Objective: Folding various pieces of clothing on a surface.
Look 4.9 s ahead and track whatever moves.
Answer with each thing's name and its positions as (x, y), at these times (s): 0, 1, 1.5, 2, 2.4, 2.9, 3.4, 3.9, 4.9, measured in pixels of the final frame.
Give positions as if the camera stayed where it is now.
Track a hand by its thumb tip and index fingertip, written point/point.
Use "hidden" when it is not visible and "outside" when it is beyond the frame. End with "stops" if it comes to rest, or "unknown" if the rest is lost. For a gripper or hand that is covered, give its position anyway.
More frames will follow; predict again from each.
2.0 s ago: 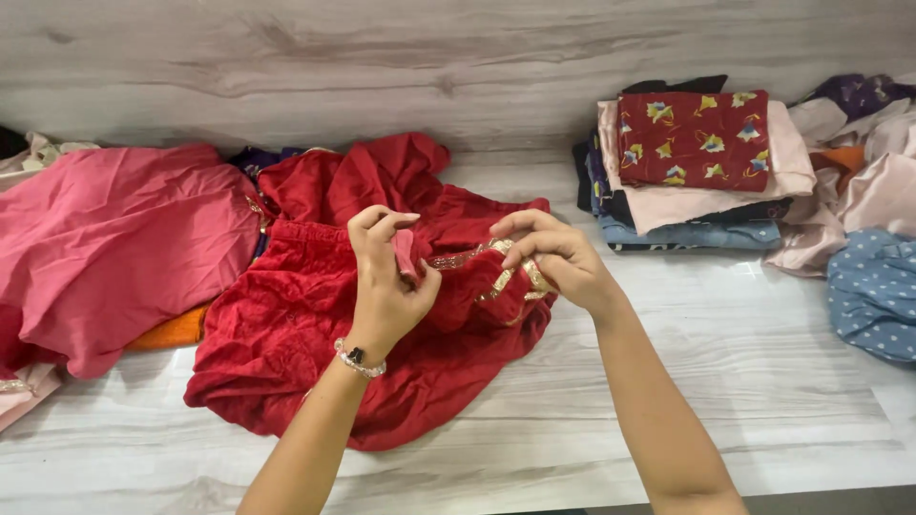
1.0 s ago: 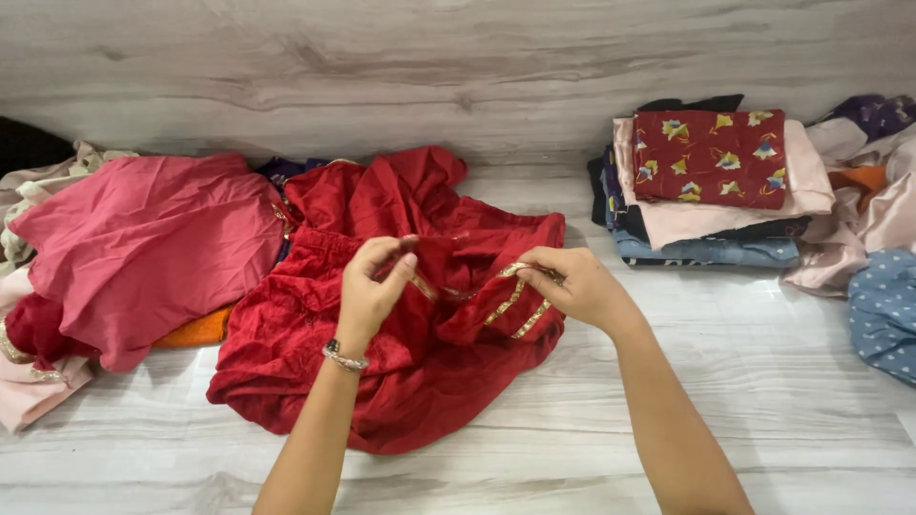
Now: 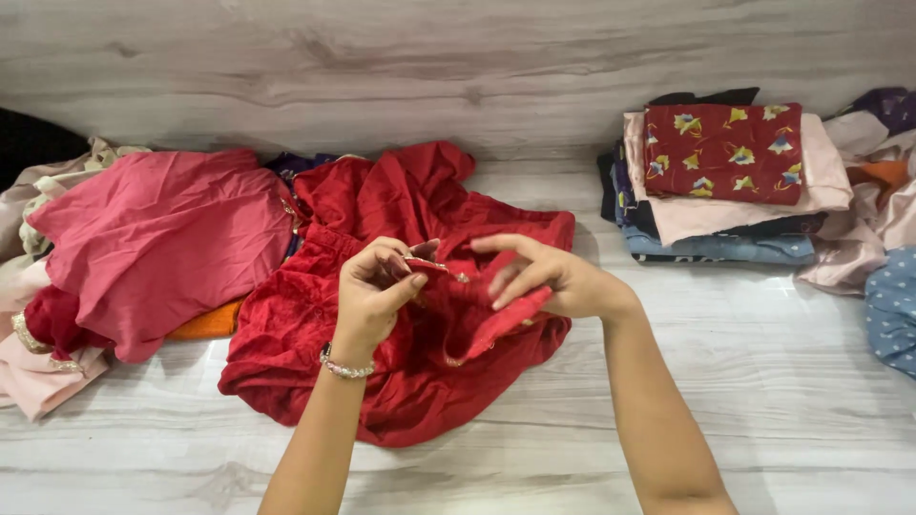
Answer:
red velvet garment with gold trim: (401, 303) (435, 284) (498, 258) (571, 245) (486, 257) (488, 269) (484, 276) (480, 276) (486, 169)
left hand: (423, 279)/(401, 275) (354, 266)/(350, 235) (437, 327)/(456, 310) (356, 290)/(361, 284) (302, 239)/(297, 245) (420, 318)/(440, 307) (459, 236)/(463, 201) (442, 178)/(433, 173) (217, 162)/(122, 129)
right hand: (522, 315)/(500, 307) (635, 134)/(640, 117) (894, 21)/outside outside (735, 138)/(741, 124) (761, 202)/(766, 190) (769, 254)/(792, 243) (741, 254)/(747, 245) (698, 123)/(743, 53)

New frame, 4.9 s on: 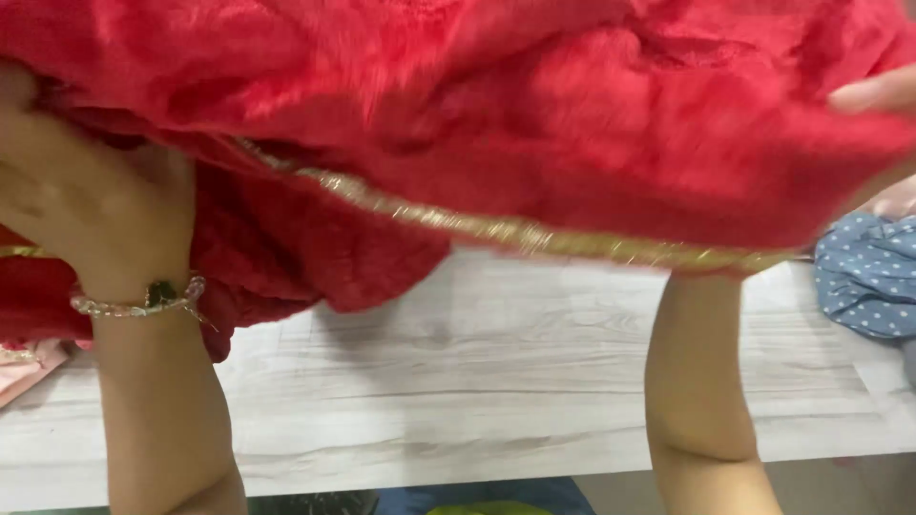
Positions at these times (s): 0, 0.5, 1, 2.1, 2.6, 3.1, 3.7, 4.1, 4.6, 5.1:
red velvet garment with gold trim: (458, 129) (415, 87) (399, 222) (453, 242) (458, 248) (475, 244) (448, 249) (453, 247) (534, 282) (441, 294)
left hand: (165, 129)/(49, 91) outside unknown
right hand: (674, 74)/outside outside (632, 212)/(634, 183) (582, 242)/(594, 222) (585, 238)/(607, 218) (621, 223)/(626, 209) (543, 286)/(551, 263) (538, 324)/(529, 291) (574, 338)/(565, 304) (527, 344)/(522, 317)

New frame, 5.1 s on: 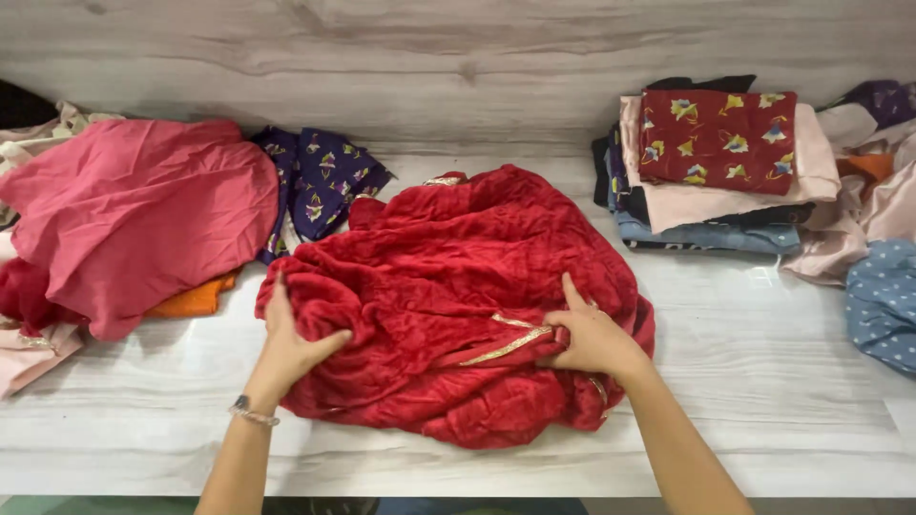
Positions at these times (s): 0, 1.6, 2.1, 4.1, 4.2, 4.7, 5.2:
red velvet garment with gold trim: (465, 303) (439, 362) (441, 252) (424, 291) (426, 293) (428, 272) (423, 270)
left hand: (336, 332)/(276, 271) (112, 321)/(134, 322) (271, 209)/(234, 188) unknown
right hand: (548, 359)/(545, 331) (778, 355)/(784, 333) (581, 233)/(609, 177) (783, 141)/(772, 105) (684, 130)/(677, 105) (478, 309)/(468, 272) (453, 291)/(453, 292)

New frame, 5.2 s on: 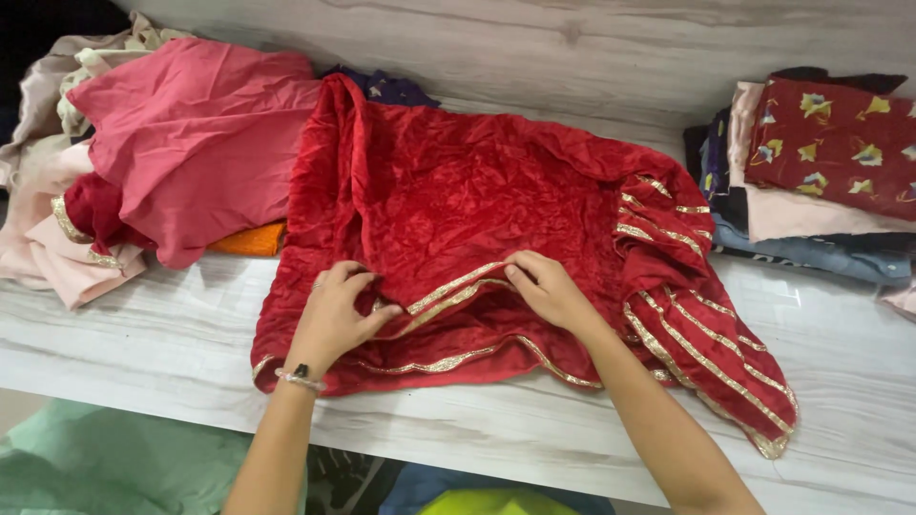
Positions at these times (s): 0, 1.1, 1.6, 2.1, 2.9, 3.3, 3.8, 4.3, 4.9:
red velvet garment with gold trim: (479, 243) (487, 245) (480, 260) (424, 298) (443, 292) (450, 288) (427, 277) (445, 273) (458, 285)
left hand: (382, 303)/(367, 271) (253, 276)/(251, 262) (282, 322)/(269, 269) (307, 293)/(281, 249) (494, 320)/(500, 314) (529, 309)/(531, 283) (461, 257)/(488, 261) (540, 307)/(550, 308) (632, 348)/(631, 332)
right hand: (508, 271)/(506, 271) (539, 282)/(532, 280) (510, 357)/(499, 333) (598, 346)/(588, 301) (716, 298)/(715, 274) (561, 340)/(550, 303) (657, 244)/(685, 227) (688, 215)/(719, 171) (680, 304)/(685, 270)

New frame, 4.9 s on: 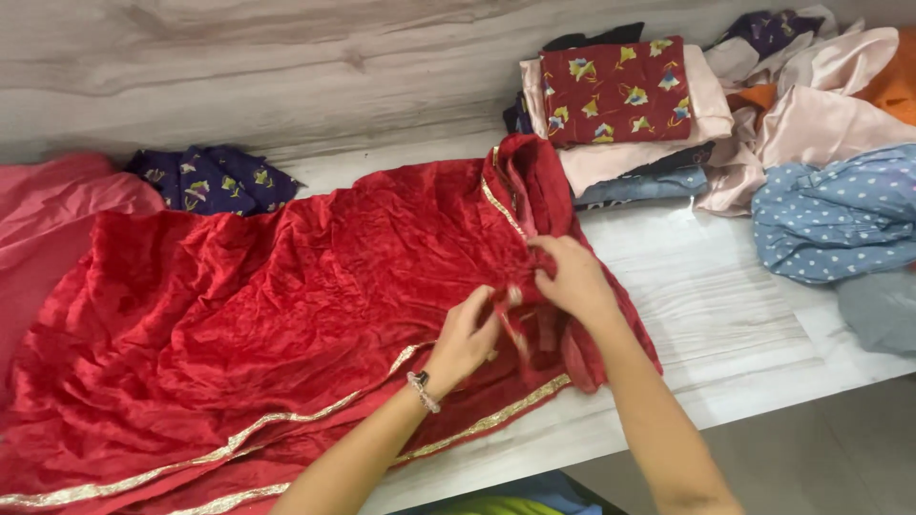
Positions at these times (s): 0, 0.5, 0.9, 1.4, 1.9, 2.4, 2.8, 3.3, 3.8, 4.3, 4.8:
red velvet garment with gold trim: (329, 329) (331, 323) (333, 324) (336, 308) (410, 321) (451, 325) (449, 317) (414, 329) (473, 315) (487, 316) (423, 312)
left hand: (508, 329)/(507, 313) (435, 461)/(444, 381) (340, 444)/(366, 391) (341, 259)/(356, 223) (244, 427)/(251, 334) (157, 333)/(205, 289) (215, 338)/(106, 295) (98, 361)/(98, 313) (404, 369)/(383, 319) (303, 366)/(274, 306) (519, 335)/(485, 232)
right hand: (540, 273)/(534, 240) (550, 404)/(507, 342) (610, 369)/(575, 350) (560, 243)/(547, 199) (496, 348)/(474, 294) (360, 319)/(327, 272) (364, 286)/(353, 248) (288, 322)/(288, 285) (432, 314)/(430, 283) (396, 345)/(400, 285) (536, 245)/(486, 242)

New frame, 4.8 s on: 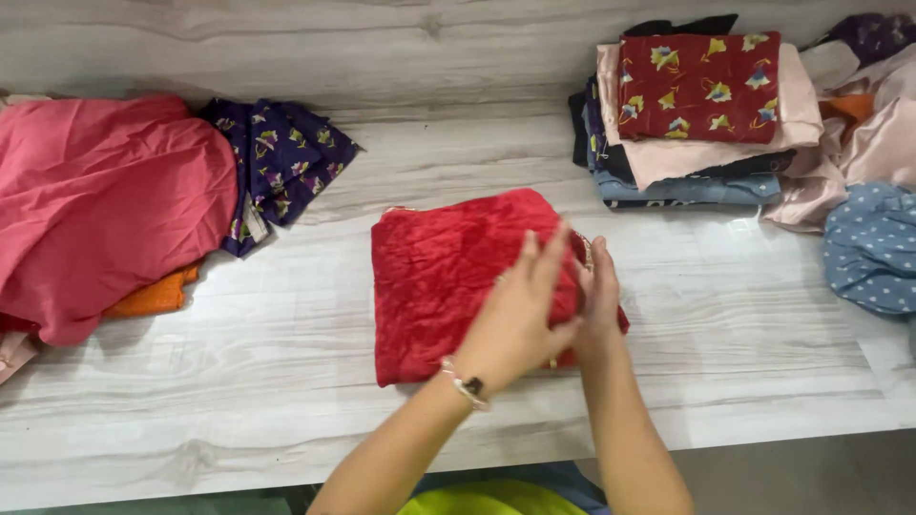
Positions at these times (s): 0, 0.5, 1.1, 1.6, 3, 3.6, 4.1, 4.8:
red velvet garment with gold trim: (487, 283) (517, 283) (530, 267) (578, 273) (716, 91) (610, 64) stops
purple floral cloth piece: (296, 157) (296, 157) (296, 157) (296, 157) (296, 157) (307, 172) (434, 278) (472, 300)
left hand: (568, 323)/(548, 219) (516, 403)/(522, 321) (507, 379)/(500, 314) (414, 326)/(425, 323) (646, 155)/(635, 117) (303, 231)/(289, 217) (457, 365)/(469, 350) (349, 289)/(362, 285)
right hand: (590, 243)/(539, 236) (610, 283)/(598, 255) (542, 327)/(554, 278) (585, 345)/(608, 282) (688, 111)/(715, 77) (404, 268)/(393, 246) (449, 245)/(459, 210) (526, 249)/(525, 237)

